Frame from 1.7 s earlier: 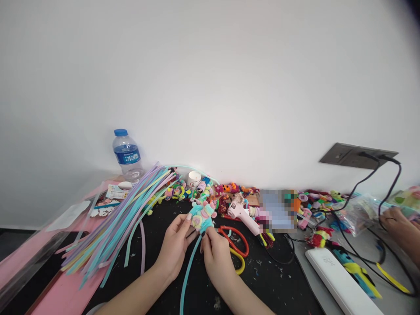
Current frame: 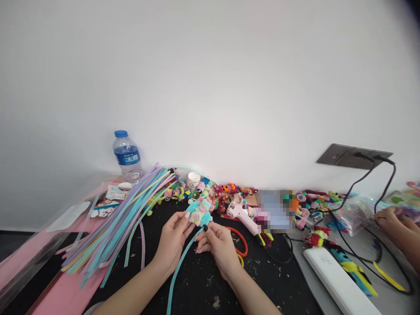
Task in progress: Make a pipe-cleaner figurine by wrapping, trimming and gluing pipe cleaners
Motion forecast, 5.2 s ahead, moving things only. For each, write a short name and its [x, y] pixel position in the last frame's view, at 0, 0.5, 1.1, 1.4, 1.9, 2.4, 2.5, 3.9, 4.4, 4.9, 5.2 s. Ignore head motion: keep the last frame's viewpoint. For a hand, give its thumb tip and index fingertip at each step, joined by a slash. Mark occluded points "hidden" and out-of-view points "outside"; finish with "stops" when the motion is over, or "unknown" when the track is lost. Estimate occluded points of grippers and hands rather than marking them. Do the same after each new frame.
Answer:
pastel teal and pink pipe-cleaner figurine: [199, 214] [200, 213] [200, 212] [201, 214] [202, 212] [201, 210] [200, 210] [192, 231] [192, 229] [197, 223] [198, 227]
long teal pipe cleaner: [177, 267] [177, 266] [180, 261] [181, 262] [188, 241] [188, 241] [187, 243] hidden hidden [225, 247] [223, 248]
left hand: [191, 214]/[192, 216] [192, 215]/[192, 217] [192, 215]/[192, 217] [192, 216]/[193, 217] [193, 216]/[193, 216] [191, 215]/[191, 215] [190, 215]/[190, 214] [193, 215]/[193, 223] [192, 212]/[189, 224] [195, 215]/[197, 212] [193, 215]/[197, 206]
right hand: [204, 225]/[201, 233] [204, 225]/[202, 232] [205, 225]/[207, 228] stops

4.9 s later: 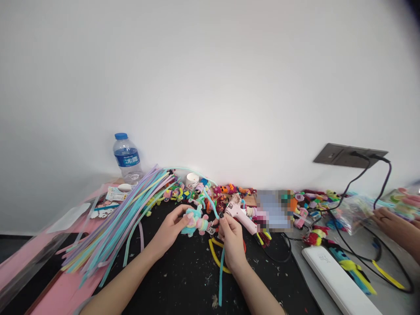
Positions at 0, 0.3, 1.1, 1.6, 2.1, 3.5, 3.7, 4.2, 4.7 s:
pastel teal and pink pipe-cleaner figurine: [195, 222] [196, 226] [190, 224] [188, 223] [187, 223] [187, 221] [193, 226] [196, 230] [201, 229]
long teal pipe cleaner: [222, 245] [220, 246] [219, 248] [219, 248] [219, 248] [214, 247] [221, 248] [223, 261] [226, 266]
left hand: [193, 213]/[195, 211] [191, 214]/[195, 206] [185, 210]/[191, 203] [184, 209]/[190, 204] [185, 209]/[189, 206] [185, 209]/[187, 204] [190, 212]/[194, 209] [193, 214]/[198, 212] [197, 219]/[202, 216]
right hand: [220, 216]/[216, 229] [218, 219]/[224, 235] [215, 225]/[225, 235] [213, 227]/[222, 236] [213, 227]/[221, 235] [281, 261]/[280, 248] [255, 247]/[250, 233] [217, 226]/[208, 220] [219, 224]/[213, 225]

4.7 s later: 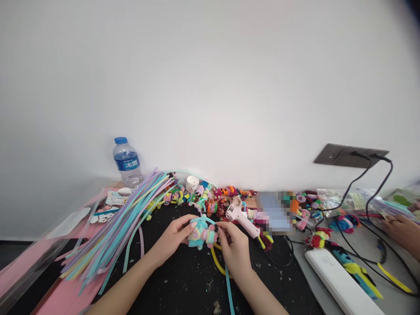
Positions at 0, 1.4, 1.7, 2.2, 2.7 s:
pastel teal and pink pipe-cleaner figurine: [201, 233] [199, 233] [199, 233] [192, 221] [184, 219]
long teal pipe cleaner: [227, 271] [228, 274] [227, 273] [217, 264] [215, 258]
left hand: [197, 223]/[203, 219] [193, 219]/[199, 216] [193, 219]/[199, 218] [186, 212]/[190, 210] [178, 211]/[181, 211]
right hand: [219, 228]/[214, 228] [216, 231]/[209, 232] [216, 230]/[210, 232] [217, 231]/[210, 225] [250, 244]/[247, 231]

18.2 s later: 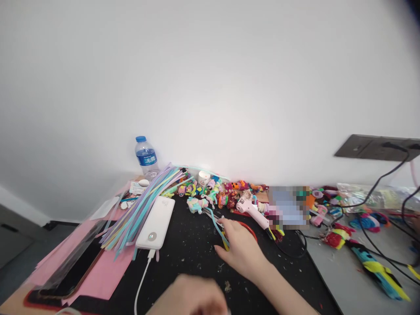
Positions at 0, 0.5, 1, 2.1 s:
left hand: [214, 261]/[216, 262] [214, 191]/[215, 198] [197, 191]/[198, 191] [196, 204]/[182, 198]
right hand: [223, 239]/[218, 222] [223, 233]/[216, 225] [228, 236]/[218, 224] [231, 225]/[226, 220]

